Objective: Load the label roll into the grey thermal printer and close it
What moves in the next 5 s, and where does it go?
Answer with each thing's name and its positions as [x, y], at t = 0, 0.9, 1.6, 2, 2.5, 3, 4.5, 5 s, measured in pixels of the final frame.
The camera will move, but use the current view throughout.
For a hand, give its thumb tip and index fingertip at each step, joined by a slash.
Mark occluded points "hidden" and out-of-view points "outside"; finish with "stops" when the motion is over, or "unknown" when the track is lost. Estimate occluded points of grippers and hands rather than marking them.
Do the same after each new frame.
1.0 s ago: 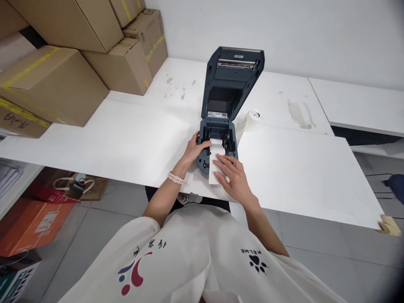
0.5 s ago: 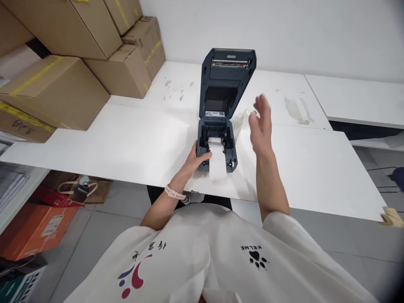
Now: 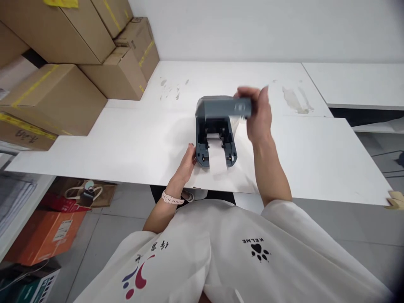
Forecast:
grey thermal printer with hinged lid: [217, 126] [215, 136] [216, 135] [219, 129] [214, 112] stops
small narrow label roll: [214, 138] [214, 138] [214, 138] [214, 138] [214, 138] [213, 140] [253, 134] [253, 134]
large white label roll: [247, 110] [247, 110] [247, 110] [247, 110] [247, 110] [247, 110] [257, 106] [214, 130]
right hand: [262, 87]/[236, 91] [228, 145]/[222, 140] [221, 148]/[216, 148] [239, 144]/[237, 116] [227, 70]/[222, 58] [215, 142]/[204, 139] [254, 104]/[250, 104] [212, 142]/[209, 130]

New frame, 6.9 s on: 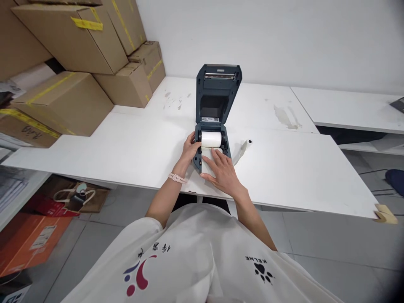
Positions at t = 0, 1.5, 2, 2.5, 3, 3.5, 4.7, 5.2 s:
grey thermal printer with hinged lid: [212, 123] [213, 141] [211, 144] [212, 145] [213, 145] [213, 145] [213, 144] [213, 124]
right hand: [200, 174]/[202, 157] [225, 148]/[235, 130] [224, 152]/[225, 140] [224, 155]/[226, 141] [222, 153]/[226, 142] [221, 151]/[227, 137] [235, 155]/[232, 144] [234, 81]/[243, 63]

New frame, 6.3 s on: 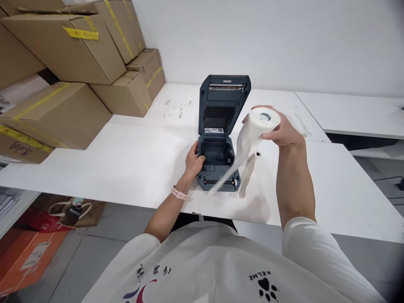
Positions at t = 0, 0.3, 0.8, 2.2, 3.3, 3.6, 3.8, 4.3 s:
small narrow label roll: [255, 156] [255, 156] [255, 156] [255, 156] [213, 156] stops
large white label roll: [263, 124] [265, 123] [299, 131] [250, 135] stops
right hand: [258, 138]/[250, 110] [258, 127]/[265, 112] [298, 127]/[292, 118] [302, 173]/[294, 175] [212, 156]/[206, 150] [216, 169]/[210, 166] [215, 202]/[208, 174] [223, 190]/[209, 185]

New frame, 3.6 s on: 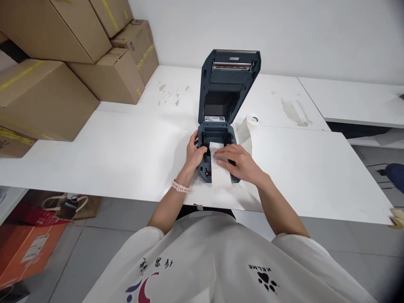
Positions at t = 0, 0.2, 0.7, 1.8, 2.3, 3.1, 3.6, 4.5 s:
grey thermal printer with hinged lid: [217, 123] [217, 123] [217, 123] [217, 123] [220, 123] [217, 148] [217, 148] [221, 145]
left hand: [206, 149]/[199, 130] [206, 149]/[200, 130] [208, 148]/[201, 129] [210, 147]/[200, 129] [191, 134]/[199, 132] [216, 161]/[208, 148] [220, 185]/[215, 202] [193, 165]/[197, 152]
right hand: [218, 160]/[212, 158] [217, 194]/[210, 166] [225, 181]/[212, 177] [248, 174]/[237, 152] [294, 59]/[246, 62] [234, 160]/[237, 137] [233, 159]/[239, 140] [256, 159]/[248, 142]

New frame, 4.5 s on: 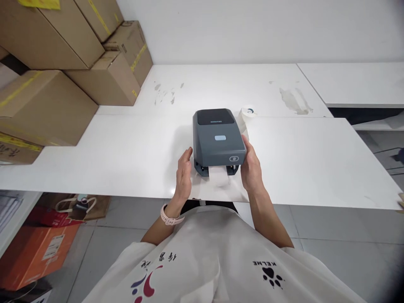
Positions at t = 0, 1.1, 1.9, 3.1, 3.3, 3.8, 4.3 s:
grey thermal printer with hinged lid: [217, 140] [212, 117] stops
small narrow label roll: hidden [210, 147] [263, 138] stops
large white label roll: [247, 116] [247, 116] [247, 116] [211, 137] stops
left hand: [186, 160]/[191, 148] [201, 144]/[190, 118] [200, 145]/[190, 120] [201, 145]/[190, 120] [201, 145]/[190, 121] [200, 145]/[194, 122] [200, 145]/[194, 122]
right hand: [248, 150]/[241, 134] [207, 149]/[200, 147] [266, 135]/[263, 122] [212, 148]/[207, 137] [208, 147]/[202, 134] [206, 177]/[199, 154] [204, 179]/[200, 154]

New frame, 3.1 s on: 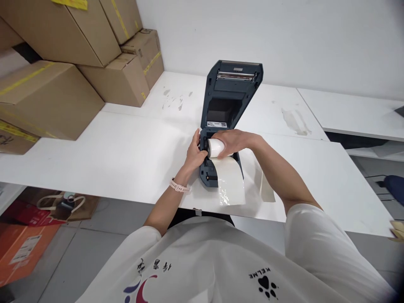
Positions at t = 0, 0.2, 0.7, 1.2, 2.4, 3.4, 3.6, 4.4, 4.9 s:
grey thermal printer with hinged lid: [221, 128] [221, 128] [221, 128] [221, 128] [221, 154] [223, 155] [223, 155] [224, 155] [224, 129]
left hand: [206, 154]/[198, 128] [207, 154]/[198, 129] [206, 154]/[202, 130] [206, 154]/[202, 130] [213, 162]/[203, 148] [220, 193]/[213, 207] [202, 182]/[201, 197] [207, 177]/[200, 156] [211, 149]/[200, 125]
right hand: [218, 158]/[213, 146] [214, 157]/[209, 143] [211, 187]/[207, 163] [209, 189]/[207, 163] [234, 163]/[240, 145] [232, 164]/[244, 142] unknown

